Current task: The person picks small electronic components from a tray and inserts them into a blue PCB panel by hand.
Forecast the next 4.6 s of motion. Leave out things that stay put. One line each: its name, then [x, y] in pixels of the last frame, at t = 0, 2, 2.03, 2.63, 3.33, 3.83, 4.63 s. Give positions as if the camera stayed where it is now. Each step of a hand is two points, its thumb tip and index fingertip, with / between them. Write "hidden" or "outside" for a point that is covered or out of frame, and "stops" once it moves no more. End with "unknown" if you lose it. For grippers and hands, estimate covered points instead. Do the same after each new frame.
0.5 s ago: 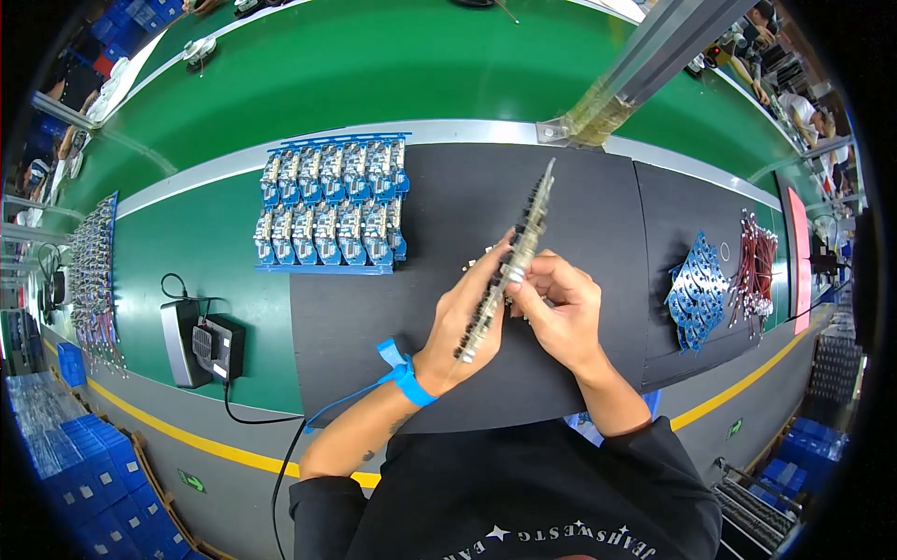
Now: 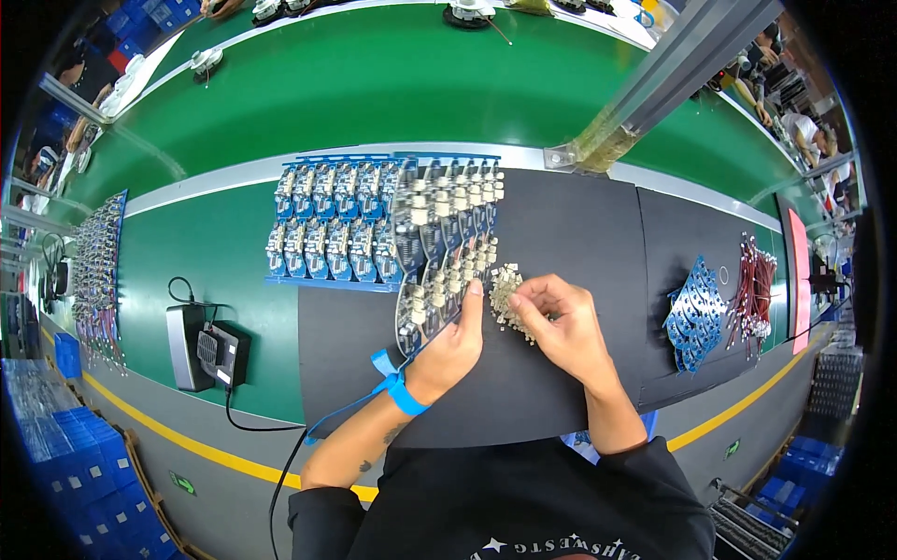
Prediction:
blue PCB panel with white connectors: [443, 245] [480, 258] [490, 263] [517, 277] [416, 241] [461, 259] [516, 301]
left hand: [480, 294]/[468, 264] [489, 294]/[481, 247] [494, 300]/[482, 244] [529, 335]/[482, 237] [466, 276]/[457, 235] [486, 314]/[484, 272] [489, 312]/[496, 282]
right hand: [515, 301]/[518, 296] [513, 316]/[518, 302] [509, 324]/[514, 309] [501, 359]/[509, 345] [531, 290]/[535, 286] [527, 282]/[524, 278] [546, 271]/[544, 280]

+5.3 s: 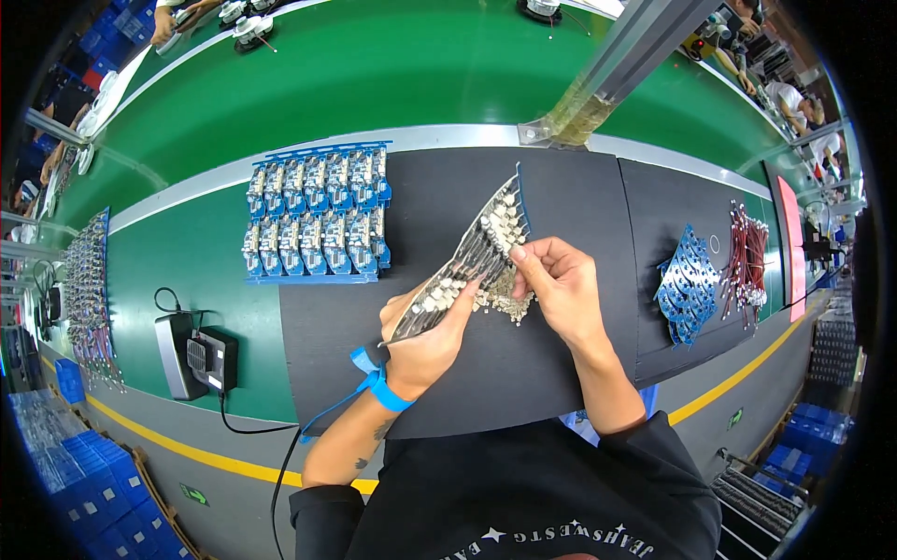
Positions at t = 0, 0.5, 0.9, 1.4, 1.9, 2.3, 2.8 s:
blue PCB panel with white connectors: [469, 262] [506, 286] [484, 268] [489, 285] [450, 269] [500, 290] [492, 281]
left hand: [476, 291]/[466, 271] [483, 293]/[477, 273] [476, 291]/[473, 271] [494, 308]/[489, 271] [453, 281]/[447, 257] [489, 309]/[490, 273] [476, 301]/[477, 268]
right hand: [517, 252]/[514, 257] [524, 253]/[522, 264] [518, 261]/[516, 261] [520, 254]/[513, 257] [514, 269]/[512, 274] [526, 258]/[517, 260] [527, 263]/[522, 257]

